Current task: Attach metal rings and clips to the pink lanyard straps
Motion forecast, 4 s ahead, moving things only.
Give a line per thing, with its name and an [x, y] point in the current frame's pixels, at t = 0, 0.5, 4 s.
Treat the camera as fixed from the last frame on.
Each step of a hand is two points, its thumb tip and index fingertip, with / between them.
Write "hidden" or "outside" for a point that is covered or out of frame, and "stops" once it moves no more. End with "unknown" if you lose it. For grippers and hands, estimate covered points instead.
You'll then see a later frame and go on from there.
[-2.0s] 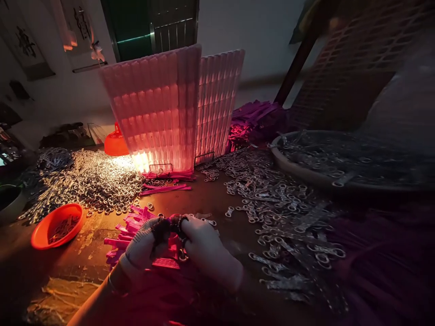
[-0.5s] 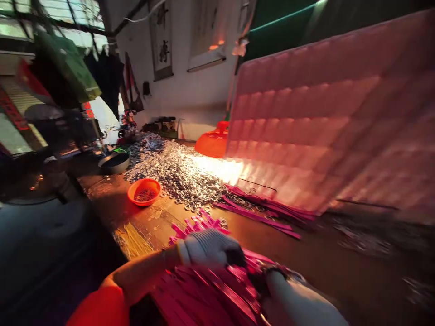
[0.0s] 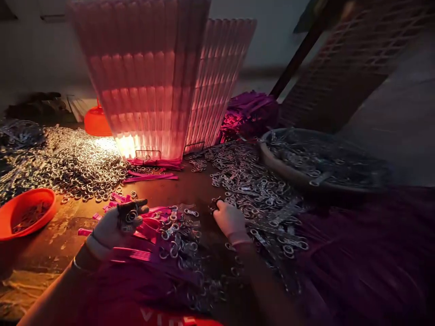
small dark pliers: [215, 206] [196, 200] [167, 221]
left hand: [137, 207]/[146, 202] [154, 218]/[156, 212] [150, 233]/[150, 235]
right hand: [217, 211]/[214, 209] [196, 206]/[189, 201] [170, 226]/[166, 228]

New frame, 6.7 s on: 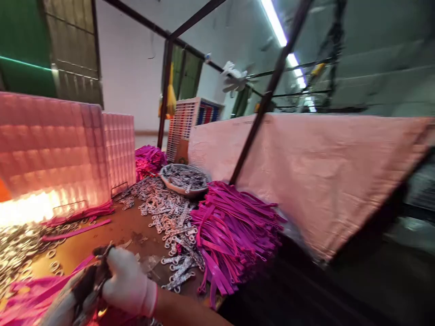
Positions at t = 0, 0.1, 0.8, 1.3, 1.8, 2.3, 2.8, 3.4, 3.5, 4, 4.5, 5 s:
small dark pliers: [103, 258] [114, 250] [102, 260] [119, 240] [109, 258] [116, 260] [113, 261] [115, 263] [118, 253] [145, 242] [128, 253] [106, 268]
single pink strap: [78, 231] [78, 231] [78, 231] [78, 231] [78, 231] [78, 231] [78, 231] [78, 231] [78, 231] [83, 240] hidden hidden
right hand: [100, 279]/[93, 253] [108, 270]/[102, 249] [105, 269]/[95, 256] [114, 252]/[103, 243] [103, 272]/[90, 264] [120, 270]/[111, 273] [112, 277]/[97, 266] [112, 275]/[115, 275] [116, 263]/[115, 269] [140, 239]/[135, 241] unknown

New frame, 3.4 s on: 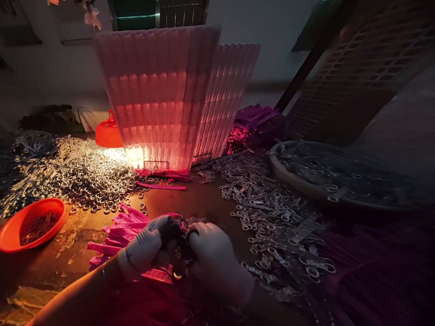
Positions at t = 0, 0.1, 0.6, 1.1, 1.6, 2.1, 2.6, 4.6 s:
bundle of pink lanyard straps with clips: [146, 279] [146, 279] [146, 279] [146, 279] [146, 279] [146, 279] [146, 279] [142, 250]
small dark pliers: [189, 235] [193, 227] [225, 228] [203, 231] [179, 235] [179, 236] [174, 244] [152, 242]
left hand: [180, 234]/[179, 236] [182, 220]/[182, 224] [194, 184]/[191, 183] [169, 209]/[164, 220] [172, 230]/[166, 243] [169, 242]/[172, 246] [167, 250]/[169, 257] [130, 183]/[129, 180]
right hand: [185, 246]/[188, 247] [190, 236]/[187, 239] [220, 222]/[211, 219] unknown

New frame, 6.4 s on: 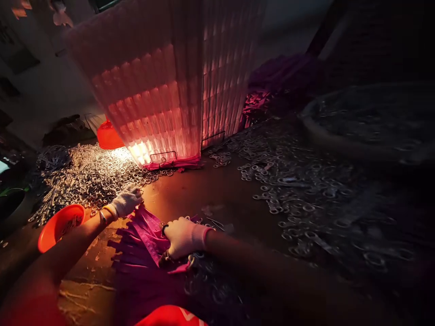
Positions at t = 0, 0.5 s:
bundle of pink lanyard straps with clips: [155, 252] [170, 279]
small dark pliers: [165, 230] [174, 234]
left hand: [140, 200]/[142, 201] outside/[129, 307]
right hand: [166, 265]/[168, 238] [168, 257]/[183, 242]

